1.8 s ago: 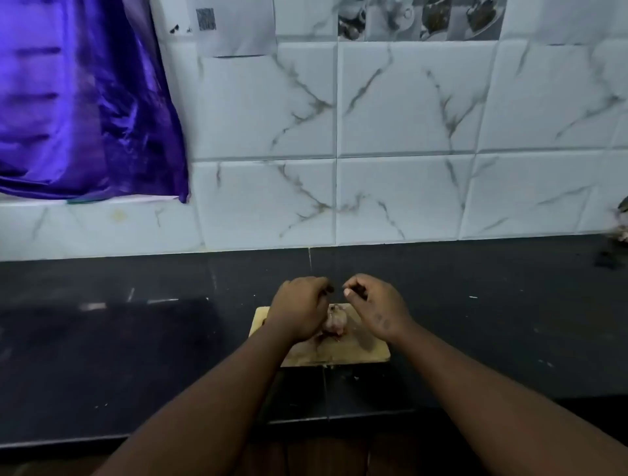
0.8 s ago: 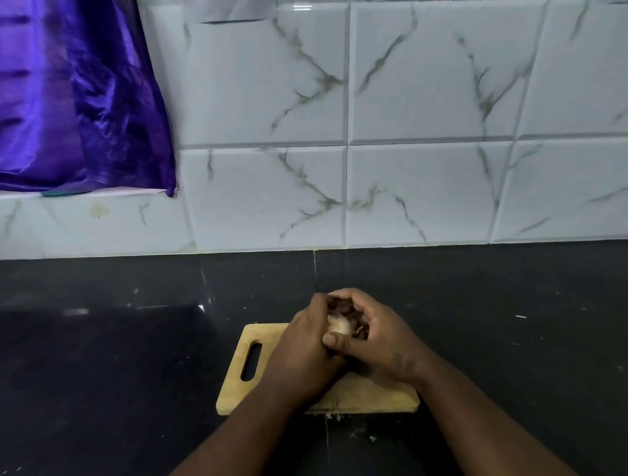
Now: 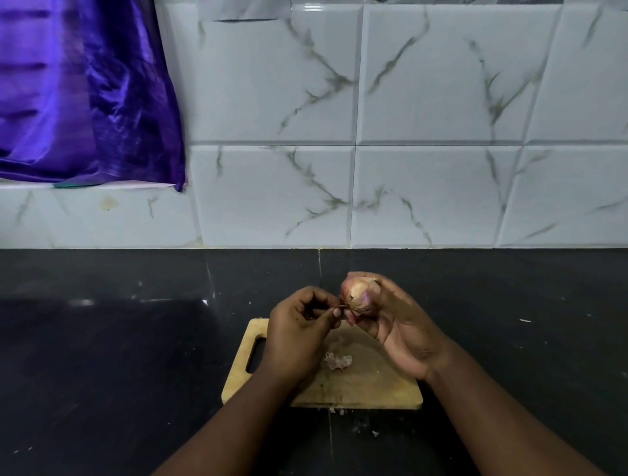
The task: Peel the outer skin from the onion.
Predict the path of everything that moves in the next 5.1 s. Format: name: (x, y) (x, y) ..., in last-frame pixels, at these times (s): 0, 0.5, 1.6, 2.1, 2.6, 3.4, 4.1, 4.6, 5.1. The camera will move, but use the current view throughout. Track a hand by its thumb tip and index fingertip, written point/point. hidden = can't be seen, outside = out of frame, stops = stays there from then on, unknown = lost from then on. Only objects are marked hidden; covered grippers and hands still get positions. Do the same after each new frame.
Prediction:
red onion: (360, 294) (375, 293) (372, 289) (355, 300) (358, 298) (355, 297) (350, 303) stops
left hand: (336, 313)/(340, 309) (330, 328)/(340, 331) (348, 329)/(331, 342) (346, 317)/(335, 283) (335, 304)/(335, 283) (336, 315)/(334, 319) (334, 303)/(333, 288) (330, 305)/(332, 297) (320, 299)/(327, 300)
right hand: (364, 287)/(348, 279) (382, 292)/(362, 276) (387, 267)/(356, 280) (371, 280)/(344, 288) (368, 283)/(349, 285) (354, 326)/(351, 277) (346, 330)/(347, 280) (339, 338)/(346, 289) (339, 332)/(348, 286)

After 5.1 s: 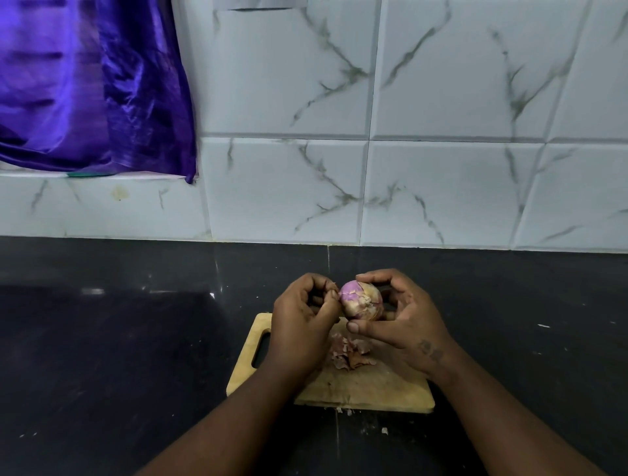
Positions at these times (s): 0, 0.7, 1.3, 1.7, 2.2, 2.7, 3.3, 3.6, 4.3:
left hand: (330, 295)/(338, 296) (342, 303)/(335, 318) (339, 297)/(346, 285) (348, 300)/(350, 283) (348, 302)/(348, 282) (336, 302)/(342, 293) (342, 306)/(342, 317) (336, 289)/(339, 296) (347, 295)/(348, 300)
right hand: (349, 329)/(360, 282) (355, 328)/(363, 277) (366, 322)/(360, 287) (380, 305)/(367, 284) (374, 295)/(361, 284) (361, 304)/(357, 284) (377, 305)/(361, 272) (371, 311)/(360, 280) (377, 305)/(360, 281)

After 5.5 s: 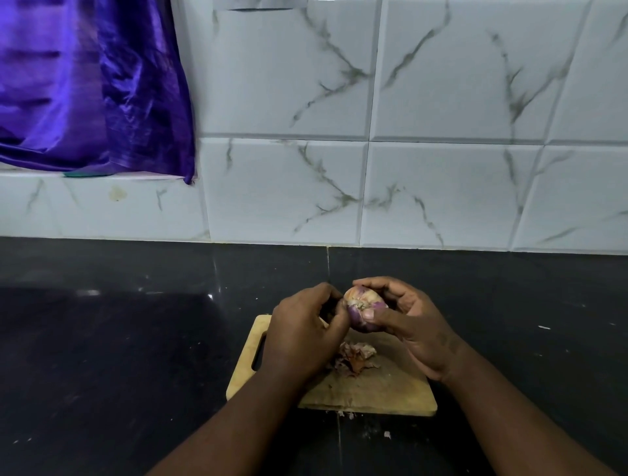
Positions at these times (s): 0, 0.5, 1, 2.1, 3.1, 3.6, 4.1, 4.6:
left hand: (347, 304)/(346, 305) (324, 294)/(330, 299) (339, 313)/(324, 339) (334, 295)/(341, 297) (341, 291)/(345, 288) (352, 305)/(354, 288) (350, 307)/(353, 295) (349, 310)/(353, 302)
right hand: (365, 314)/(358, 285) (380, 314)/(364, 278) (386, 301)/(360, 276) (381, 309)/(360, 285) (378, 303)/(361, 284) (375, 297)/(357, 288) (375, 299)/(359, 289) (370, 299)/(360, 288)

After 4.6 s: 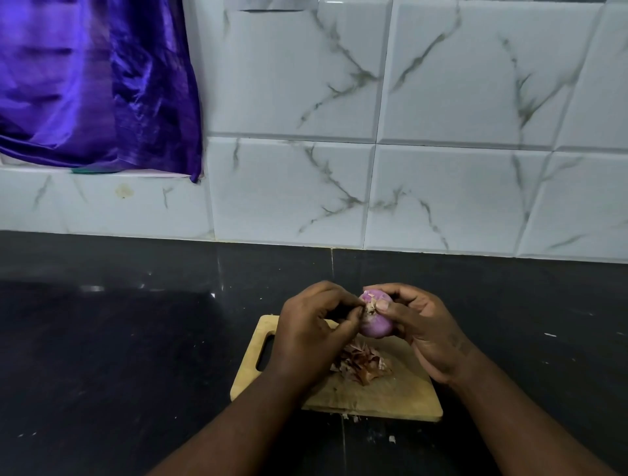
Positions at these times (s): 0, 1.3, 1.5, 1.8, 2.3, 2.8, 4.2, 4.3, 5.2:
red onion: (376, 313) (375, 309) (376, 307) (377, 307) (378, 307) (379, 308) (376, 303) (380, 301) (370, 301)
left hand: (355, 312)/(359, 304) (350, 303)/(354, 295) (361, 307)/(359, 297) (358, 305)/(357, 297) (360, 309)/(359, 300) (356, 308)/(357, 300) (348, 303)/(354, 297) (358, 307)/(358, 290) (356, 294)/(353, 282)
right hand: (376, 302)/(367, 290) (381, 302)/(368, 283) (381, 302)/(369, 282) (381, 302)/(369, 283) (381, 298)/(369, 283) (383, 299)/(368, 285) (382, 299)/(374, 279) (384, 300)/(376, 276) (372, 318)/(370, 282)

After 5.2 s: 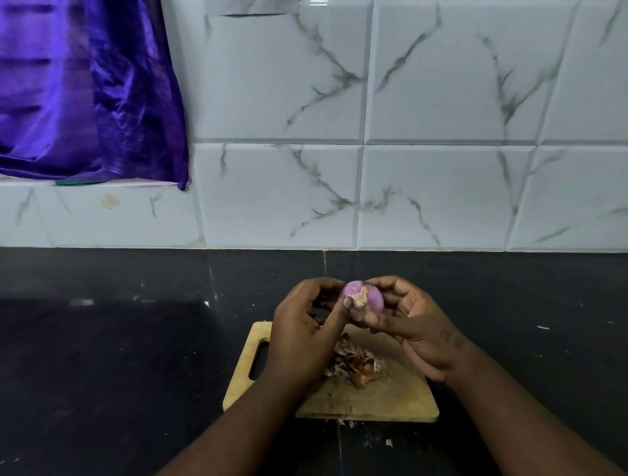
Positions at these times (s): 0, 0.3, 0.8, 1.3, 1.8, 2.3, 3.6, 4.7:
left hand: (347, 297)/(344, 284) (346, 305)/(349, 290) (347, 311)/(352, 297) (341, 306)/(346, 298) (336, 304)/(341, 302) (344, 303)/(345, 297) (345, 307)/(347, 309) (323, 293)/(331, 299)
right hand: (365, 320)/(362, 284) (369, 305)/(358, 281) (371, 311)/(359, 289) (368, 309)/(357, 288) (361, 315)/(356, 287) (358, 321)/(359, 287) (358, 320)/(360, 290) (363, 323)/(360, 295)

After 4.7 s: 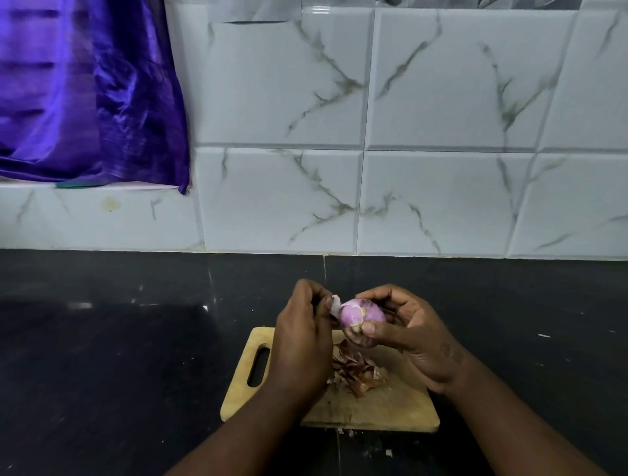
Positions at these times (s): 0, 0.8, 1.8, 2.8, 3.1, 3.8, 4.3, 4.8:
red onion: (361, 321) (367, 318) (378, 302) (370, 321) (366, 319) (367, 312) (369, 317) (377, 323)
left hand: (323, 299)/(331, 305) (345, 303)/(348, 319) (344, 320)/(347, 327) (347, 313)/(351, 308) (339, 304)/(346, 307) (339, 307)/(344, 300) (339, 324)/(345, 322) (358, 318)/(358, 303)
right hand: (364, 330)/(360, 301) (371, 319)/(362, 297) (391, 303)/(367, 282) (371, 306)/(361, 306) (368, 303)/(358, 302) (381, 297)/(354, 293) (377, 300)/(354, 297) (375, 300)/(363, 310)

